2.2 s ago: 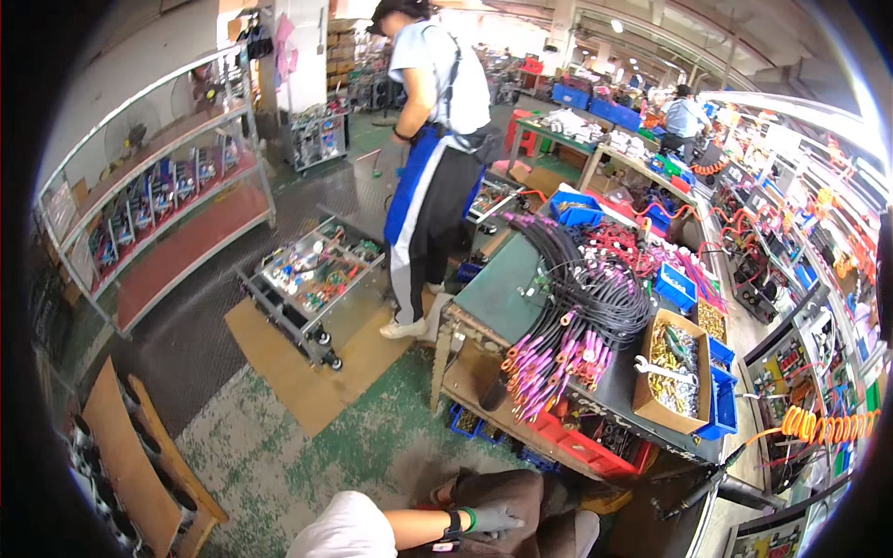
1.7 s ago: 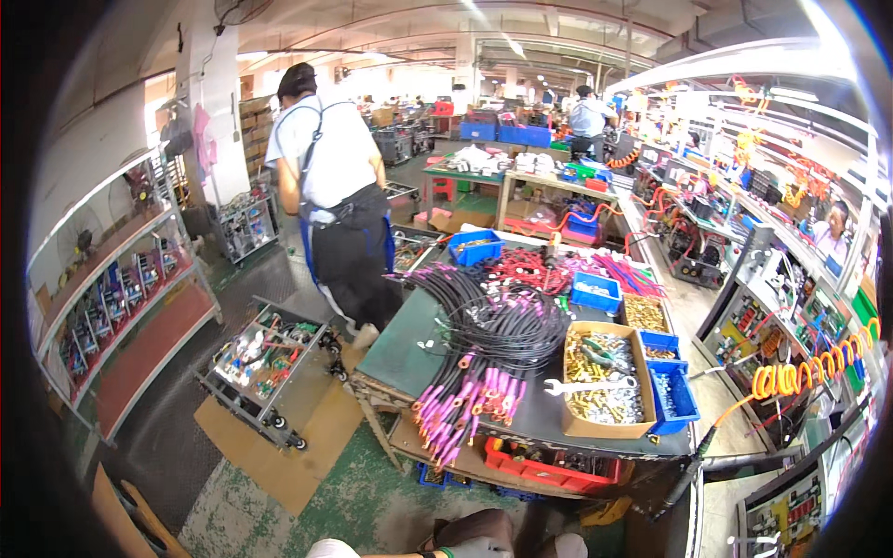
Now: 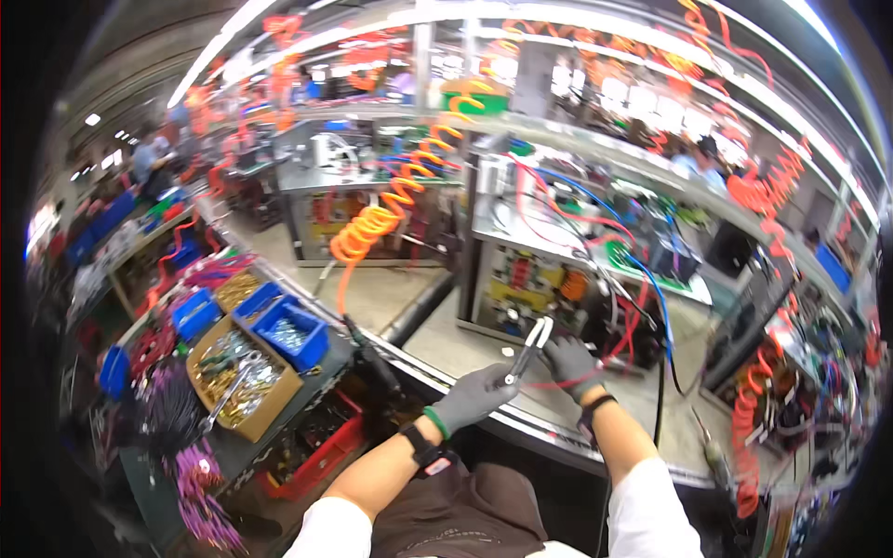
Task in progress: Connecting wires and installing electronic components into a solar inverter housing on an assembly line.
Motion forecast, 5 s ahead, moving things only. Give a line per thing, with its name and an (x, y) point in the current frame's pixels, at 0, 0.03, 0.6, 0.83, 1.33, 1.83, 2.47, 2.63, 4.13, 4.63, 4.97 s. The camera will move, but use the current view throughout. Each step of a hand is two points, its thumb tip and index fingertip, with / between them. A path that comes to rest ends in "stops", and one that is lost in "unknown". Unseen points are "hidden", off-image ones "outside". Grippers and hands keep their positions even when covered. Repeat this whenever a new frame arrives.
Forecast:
pneumatic screwdriver: (713, 455) (713, 455) (713, 455) (713, 455) (713, 455) (713, 455) (713, 455) (713, 455) (702, 475) (611, 440) (593, 427)
left hand: (515, 386)/(517, 370) (515, 396)/(518, 376) (515, 361)/(517, 347) (524, 344)/(523, 330) (519, 338)/(523, 322) (526, 320)/(514, 318) (544, 320)/(548, 316) (496, 321)/(497, 320) (505, 349)/(503, 332) (422, 258)/(404, 242) (441, 208)/(422, 175)
right hand: (546, 357)/(544, 344) (545, 354)/(545, 343) (548, 364)/(545, 345) (559, 350)/(565, 337) (559, 350)/(563, 340) (558, 345)/(561, 344) (571, 354)/(575, 349) (567, 384)/(573, 369) (686, 492)/(704, 495) (601, 464)/(619, 458) (583, 451)/(600, 448)

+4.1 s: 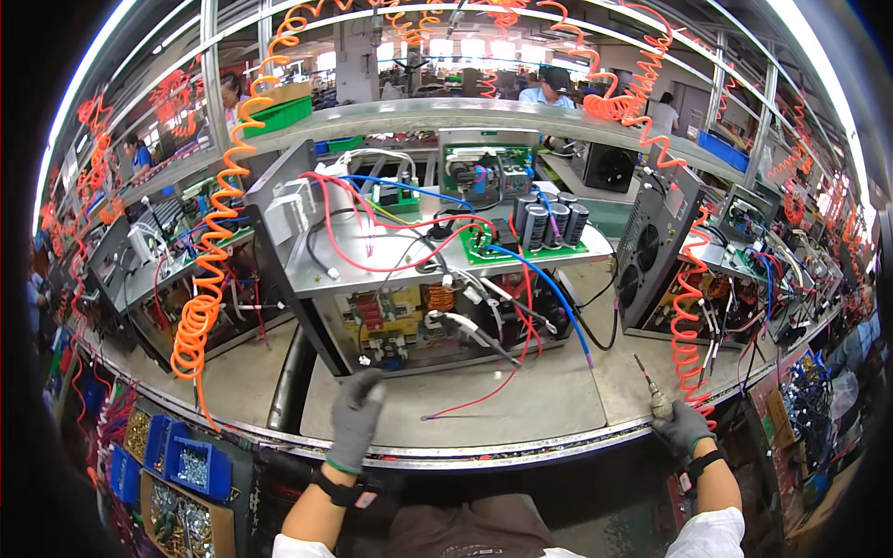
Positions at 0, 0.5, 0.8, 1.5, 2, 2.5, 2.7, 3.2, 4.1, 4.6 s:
pneumatic screwdriver: (663, 410) (545, 435) (520, 429) (519, 422) (521, 420) (518, 419) (520, 422) (523, 421) (522, 418) (517, 424)
short blue wire with purple terminal: (548, 212) (548, 212) (548, 212) (548, 212) (548, 212) (548, 212) (548, 212) (538, 196) (476, 137) (527, 188)
left hand: (384, 391)/(374, 372) (264, 322)/(242, 312) (255, 263)/(224, 235) (256, 234)/(275, 233) (236, 236)/(254, 233) (212, 222)/(227, 220) (209, 155)/(210, 143) (545, 251)/(551, 247) (463, 140)/(462, 136) (517, 155)/(512, 150)
right hand: (654, 427)/(674, 419) (549, 452)/(565, 433) (523, 448)/(540, 431) (520, 450)/(533, 437) (520, 450)/(532, 436) (517, 447)/(528, 433) (515, 447)/(526, 431) (512, 445)/(522, 429) (510, 449)/(519, 431) (513, 457)/(520, 438)

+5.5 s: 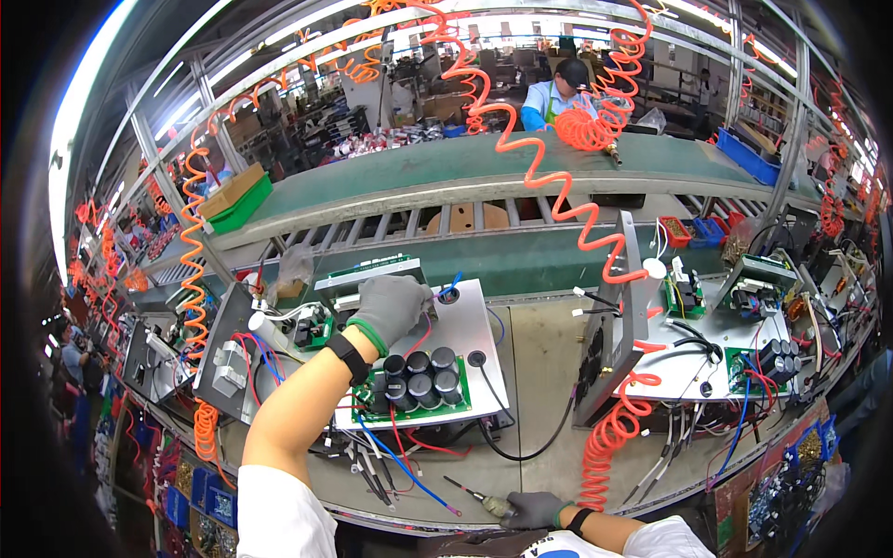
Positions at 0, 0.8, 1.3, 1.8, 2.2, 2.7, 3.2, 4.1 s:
pneumatic screwdriver: (497, 506) (498, 507) (500, 502) (504, 504) (449, 516) (378, 523) (342, 524) (425, 516)
left hand: (425, 307)/(423, 303) (415, 305)/(423, 295) (430, 298)/(429, 291) (393, 462)/(394, 437) (211, 472)/(211, 463) (207, 485)/(204, 490) (214, 494)/(212, 495) (303, 481)/(307, 465)
right hand: (502, 523)/(516, 509) (503, 524)/(516, 507) (510, 520)/(516, 501) (511, 522)/(523, 503) (513, 525)/(516, 508) (377, 539)/(393, 521) (339, 540)/(354, 524) (432, 543)/(428, 514)

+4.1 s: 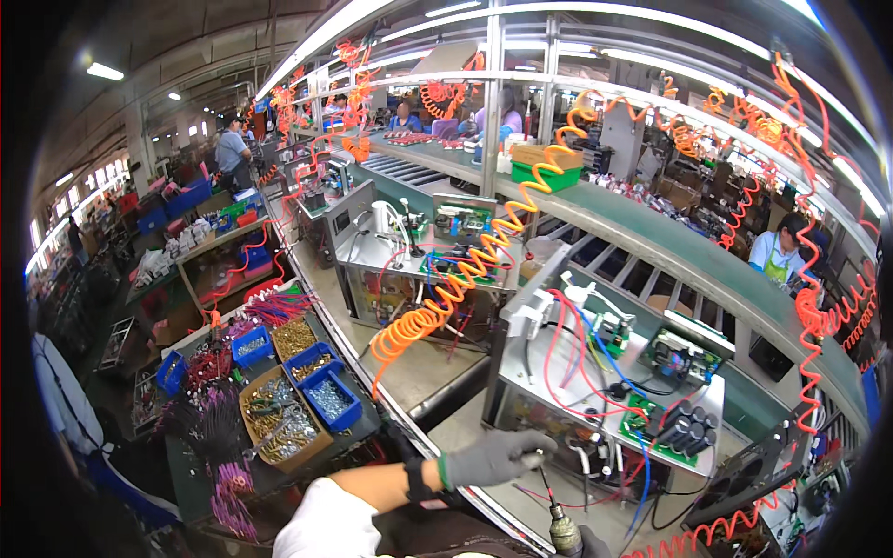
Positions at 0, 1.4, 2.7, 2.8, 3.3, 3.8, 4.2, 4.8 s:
pneumatic screwdriver: (564, 534) (598, 555) (573, 549) stops
short blue wire with purple terminal: (706, 375) (706, 375) hidden hidden hidden hidden hidden (742, 362)
left hand: (537, 456)/(545, 444) (588, 493)/(588, 493) (543, 500)/(543, 510) (545, 502)/(543, 511) (545, 502)/(537, 504) (538, 499)/(535, 508) (532, 501)/(528, 507) (497, 482)/(488, 477)
right hand: outside/(563, 534) outside/(596, 549) (727, 442)/(719, 438) (724, 414)/(718, 405) (706, 400)/(700, 389) (711, 400)/(712, 396) (727, 382)/(729, 382) (743, 361)/(742, 353)

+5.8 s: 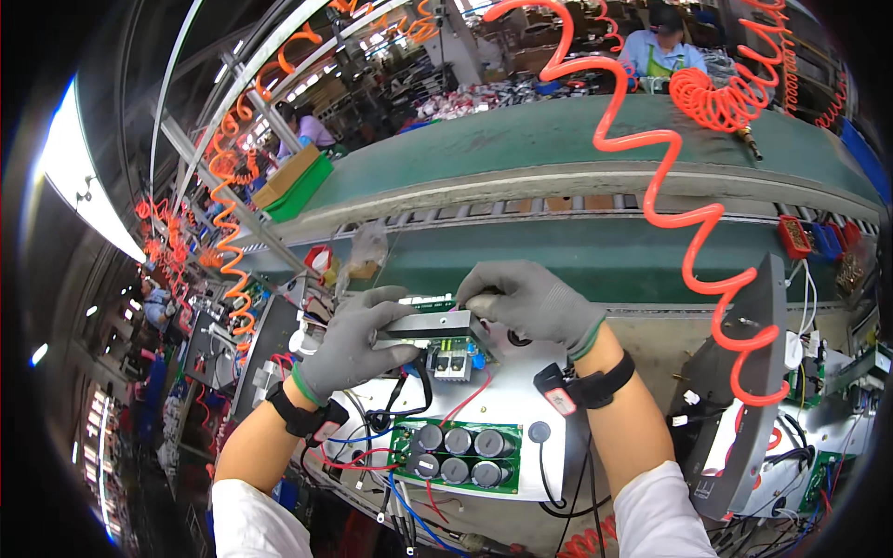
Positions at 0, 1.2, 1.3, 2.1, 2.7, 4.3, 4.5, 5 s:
short blue wire with purple terminal: (465, 301) (409, 298) (408, 295) (423, 298) (469, 290) (545, 266) (532, 284) (524, 299)
left hand: (409, 353)/(409, 311) (409, 337)/(405, 310) (410, 338)/(406, 310) (401, 357)/(412, 353) (425, 373)/(424, 358) (411, 319)/(416, 308) (429, 311)/(429, 303) (392, 301)/(406, 303)
right hand: (476, 307)/(464, 302) (423, 284)/(417, 282) (421, 285)/(416, 283) (437, 295)/(431, 291) (501, 306)/(496, 291) (575, 272)/(570, 290) (562, 294)/(556, 310) (552, 306)/(543, 326)

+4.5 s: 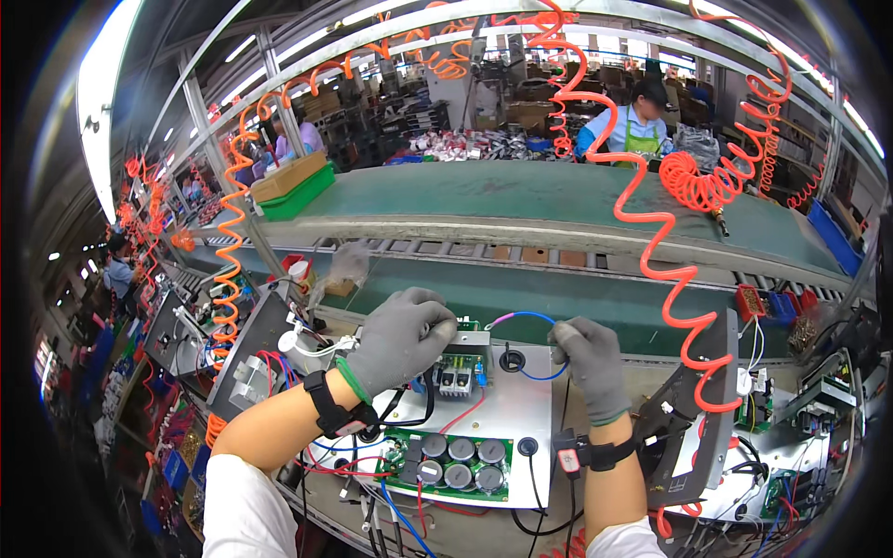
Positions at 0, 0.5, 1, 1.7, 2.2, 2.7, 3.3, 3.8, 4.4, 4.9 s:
short blue wire with purple terminal: (537, 317) (528, 328) (526, 347) (439, 294) (439, 309) hidden hidden (501, 360) (511, 363) hidden
left hand: (447, 327)/(445, 321) (415, 314)/(420, 319) (452, 324)/(442, 322) (423, 301)/(419, 289) (416, 356)/(411, 316) (416, 351)/(435, 343) (419, 370)/(439, 365) (453, 364)/(466, 352) (461, 361)/(473, 353) (476, 362)/(482, 347)
right hand: (563, 327)/(554, 341) (552, 337)/(541, 354) (541, 347)/(537, 364) (446, 299)/(443, 288) (453, 304)/(452, 300) (443, 327)/(443, 321) (510, 322)/(494, 303) (508, 362)/(501, 348) (527, 373)/(517, 360) (496, 359)/(495, 346)

